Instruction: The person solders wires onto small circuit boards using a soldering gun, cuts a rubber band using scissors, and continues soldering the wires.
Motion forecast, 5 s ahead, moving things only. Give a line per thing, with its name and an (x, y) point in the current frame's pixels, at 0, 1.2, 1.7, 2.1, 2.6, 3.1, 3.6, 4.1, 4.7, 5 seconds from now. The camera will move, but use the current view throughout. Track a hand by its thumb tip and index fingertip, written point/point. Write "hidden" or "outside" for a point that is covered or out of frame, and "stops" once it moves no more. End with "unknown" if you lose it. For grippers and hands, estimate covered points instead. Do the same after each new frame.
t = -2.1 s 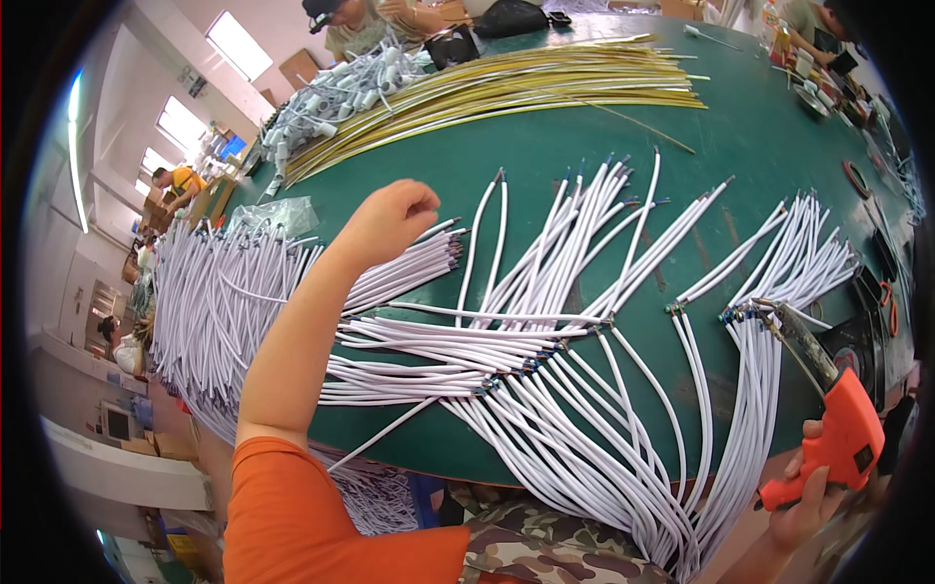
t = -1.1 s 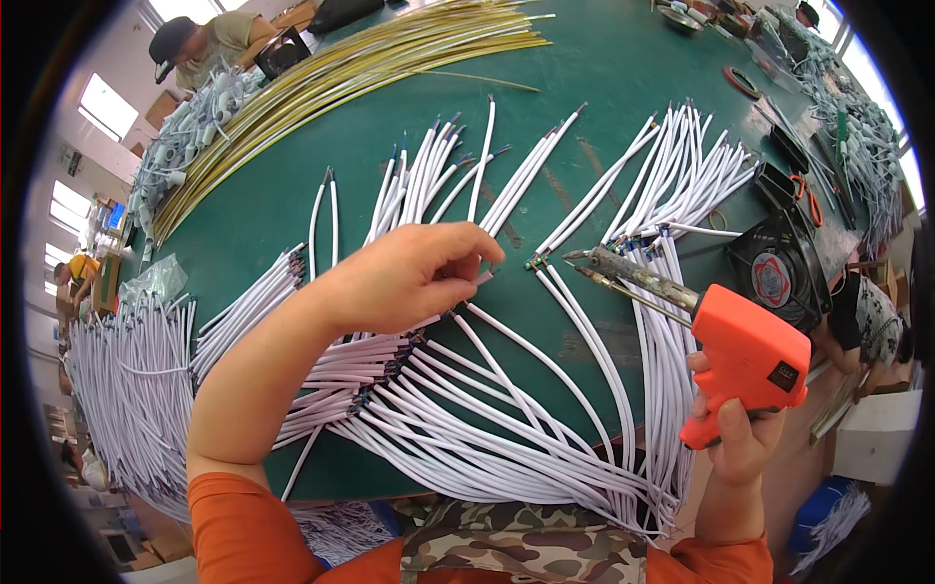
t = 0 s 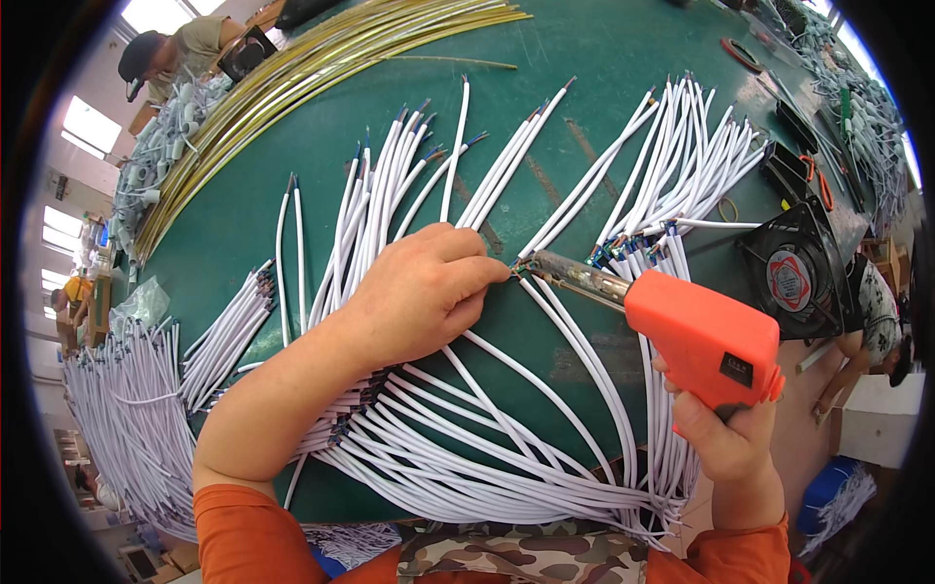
orange soldering gun: (698, 333) (673, 331) (669, 336) (667, 335) (721, 333) (765, 330) (767, 322) (767, 327) (771, 345) (759, 358)
short white cable: hidden hidden hidden hidden hidden (513, 275) (456, 288) stops
short white cable: hidden hidden hidden hidden hidden hidden (252, 283) (255, 282) (250, 307) (246, 329)
left hand: (473, 291)/(500, 275) (470, 294)/(498, 276) (471, 296)/(499, 277) (471, 297)/(500, 276) (476, 294)/(504, 276) (437, 283)/(453, 254) (251, 286)/(254, 275) (256, 285)/(255, 275) (223, 273)/(223, 238) (418, 305)/(442, 267)
right hand: (676, 407)/(684, 338) (656, 407)/(663, 349) (651, 409)/(661, 341) (649, 410)/(660, 341) (685, 414)/(710, 334) (736, 399)/(753, 332) (744, 385)/(761, 322) (744, 390)/(762, 326) (733, 418)/(755, 343) (725, 430)/(743, 364)

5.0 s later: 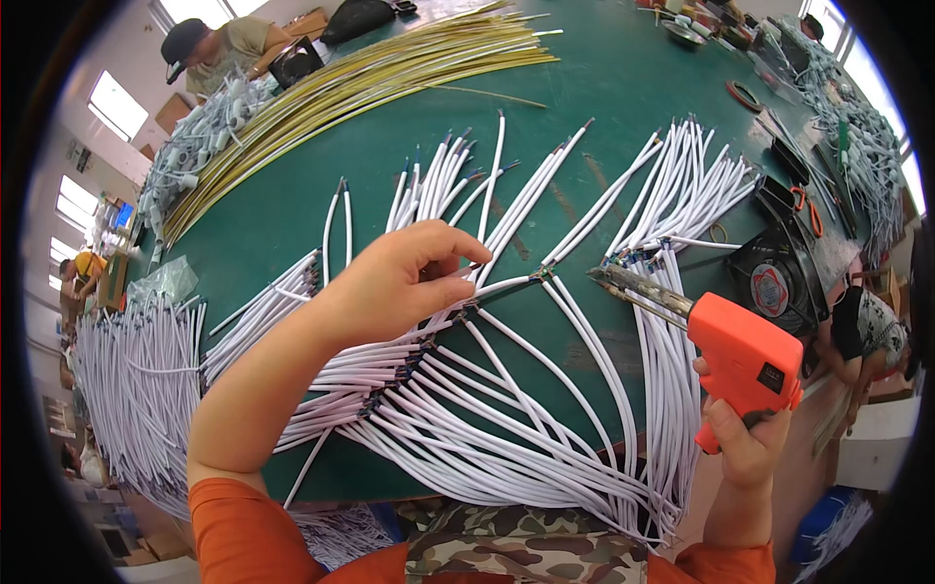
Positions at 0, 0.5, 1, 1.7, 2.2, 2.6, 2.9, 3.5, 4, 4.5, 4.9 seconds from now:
orange soldering gun: (741, 347) (728, 329) (692, 314) (683, 304) (678, 310) (674, 313) (670, 315) (687, 314) (905, 355) (843, 342) (861, 353)
short white cable: (304, 298) (386, 284) (398, 276) (403, 273) (403, 272) (404, 270) (404, 269) (404, 270) (391, 280) (386, 289) (378, 290)
left hand: (460, 294)/(484, 263) (521, 276)/(528, 247) (526, 281)/(535, 272) (526, 282)/(535, 273) (523, 282)/(534, 273) (522, 281)/(535, 273) (522, 281)/(535, 272) (522, 282)/(532, 273) (511, 277)/(516, 272) (505, 277)/(512, 271) (500, 272)/(510, 268)
right hand: (714, 410)/(728, 353) (711, 385)/(721, 321) (679, 375)/(687, 311) (675, 363)/(670, 300) (667, 369)/(673, 320) (662, 375)/(671, 316) (661, 375)/(672, 308) (668, 378)/(680, 319) (888, 376)/(886, 338) (840, 348)/(836, 336) (851, 364)/(853, 353)

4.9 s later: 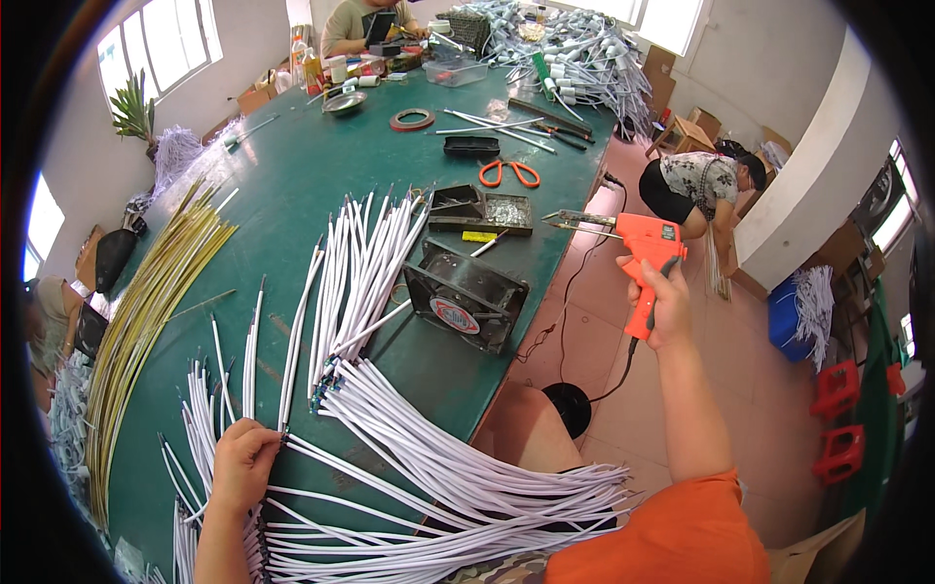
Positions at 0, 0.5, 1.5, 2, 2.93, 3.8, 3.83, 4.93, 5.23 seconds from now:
orange soldering gun: (649, 241) (616, 273) (628, 247) (628, 252) (637, 278) (647, 293) (652, 296) (700, 266) (590, 216)
short white cable: (202, 511) (202, 510) (201, 511) (201, 509) (233, 479) stops
black metal solder tray: (481, 212) (481, 212) (481, 212) (481, 212) (481, 212) (510, 223) (507, 222) (523, 204) (523, 204)
left hand: (273, 445)/(274, 439) (276, 448)/(275, 441) (275, 447)/(275, 441) (273, 445)/(274, 441) (394, 210)/(392, 197) (467, 223)/(463, 214) (466, 223)/(463, 214) (590, 375)/(605, 325) (564, 343)/(557, 251)
right hand: (644, 262)/(641, 248) (622, 298)/(622, 266) (627, 263)/(621, 252) (624, 276)/(623, 256) (629, 303)/(628, 281) (639, 323)/(635, 302) (645, 326)/(640, 305) (715, 299)/(675, 260) (617, 359)/(616, 249)

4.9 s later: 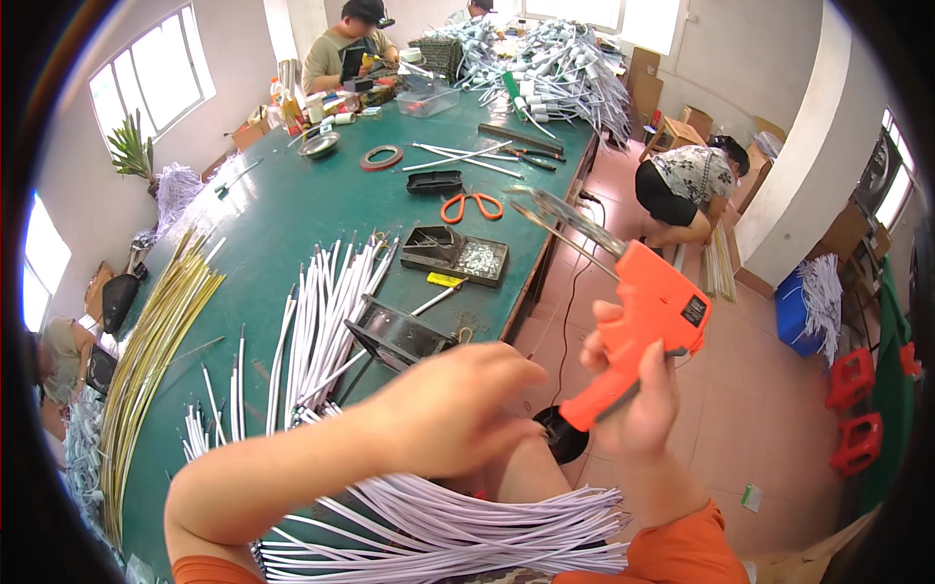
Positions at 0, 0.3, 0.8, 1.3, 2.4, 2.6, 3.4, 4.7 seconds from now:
orange soldering gun: (654, 302) (493, 272) (207, 315) (177, 364) (199, 449) (162, 462) (214, 452) (315, 516)
orange-handled scissors: (470, 204) (469, 205) (467, 206) (548, 163) (476, 304) (571, 231) (557, 223) (600, 311)
left hand: (524, 426)/(539, 375) (485, 398)/(474, 306) (275, 418)/(289, 356) (250, 477)/(256, 414) (293, 582)/(297, 518) outside/(270, 534) (319, 559)/(318, 510) (394, 567)/(365, 556)
right hand: (668, 341)/(629, 295) (501, 431)/(513, 311) (476, 196)/(478, 182) (533, 181)/(532, 165) (539, 281)/(502, 269) (590, 239)/(568, 208) (543, 276)/(548, 254) (627, 360)/(608, 332)

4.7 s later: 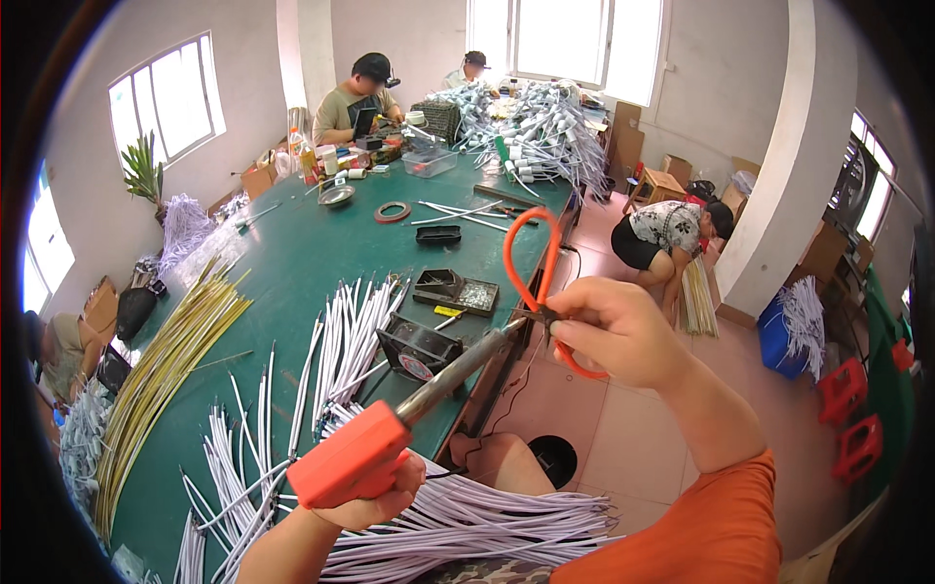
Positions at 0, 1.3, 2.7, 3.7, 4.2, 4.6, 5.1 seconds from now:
orange soldering gun: (352, 456) (504, 503) (501, 507) (499, 514) (371, 456) (327, 414) (320, 430)
orange-handled scissors: (546, 304) (582, 317) (575, 342) (603, 344) (595, 290) (509, 351) (542, 229)
left hand: (411, 499)/(387, 492) (445, 485)/(448, 468) (444, 487)/(444, 474) (437, 493)/(448, 474) (429, 493)/(433, 465) (385, 497)/(401, 454) (379, 512)/(399, 471)
right hand: (562, 327)/(549, 312) (617, 323)/(601, 317) (612, 346)/(594, 336) (618, 357)/(599, 341) (601, 310)/(595, 288) (552, 347)/(543, 329) (549, 270)/(550, 260)

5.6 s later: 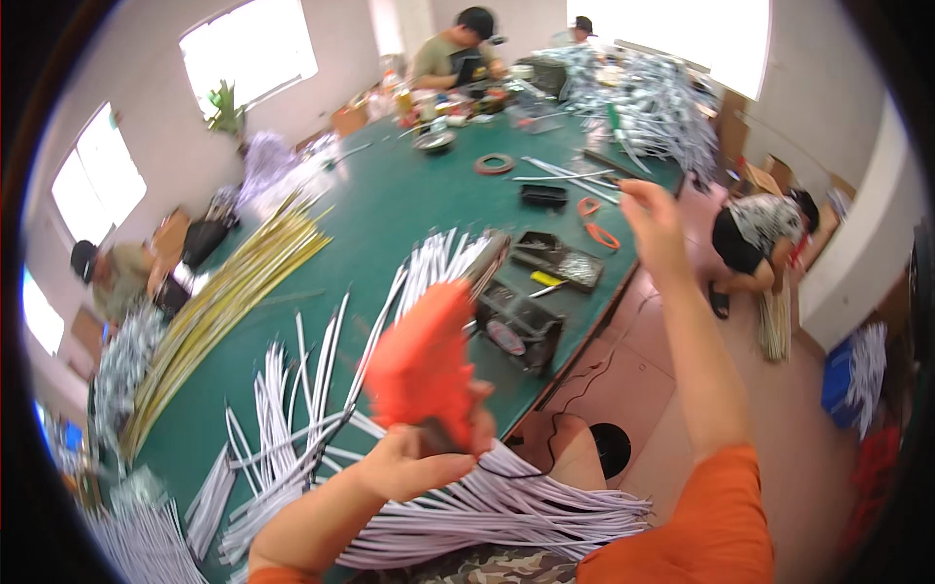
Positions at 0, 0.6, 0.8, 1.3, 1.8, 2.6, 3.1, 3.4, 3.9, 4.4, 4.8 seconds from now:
orange soldering gun: (421, 362) (549, 318) (462, 278) (569, 364) (567, 329) (540, 351) (535, 361) (538, 362) (544, 360) (541, 347) (535, 344)
short white cable: (289, 437) (289, 437) (289, 437) (289, 437) (265, 454) stops
small circuit board with white cables: hidden hidden hidden hidden hidden hidden hidden (383, 389) (356, 386) (346, 424) (358, 412)
left hand: (471, 467)/(484, 386) (512, 402)/(489, 340) (454, 365)/(419, 314) (524, 445)/(510, 393) (330, 451)/(321, 430) (335, 430)/(340, 420) (339, 426)/(347, 411) (374, 395)/(374, 378) (359, 387)/(356, 368) (333, 429)/(336, 414) (345, 409)/(353, 392)
right hand: (630, 206)/(633, 196) (670, 390)/(665, 395) (746, 392)/(745, 400) (597, 482)/(581, 417) (553, 379)/(542, 333) (534, 395)/(520, 365) (531, 406)/(511, 373) (532, 406)/(512, 372) (535, 406)/(517, 372) (535, 395)/(516, 358) (530, 392)/(510, 354)

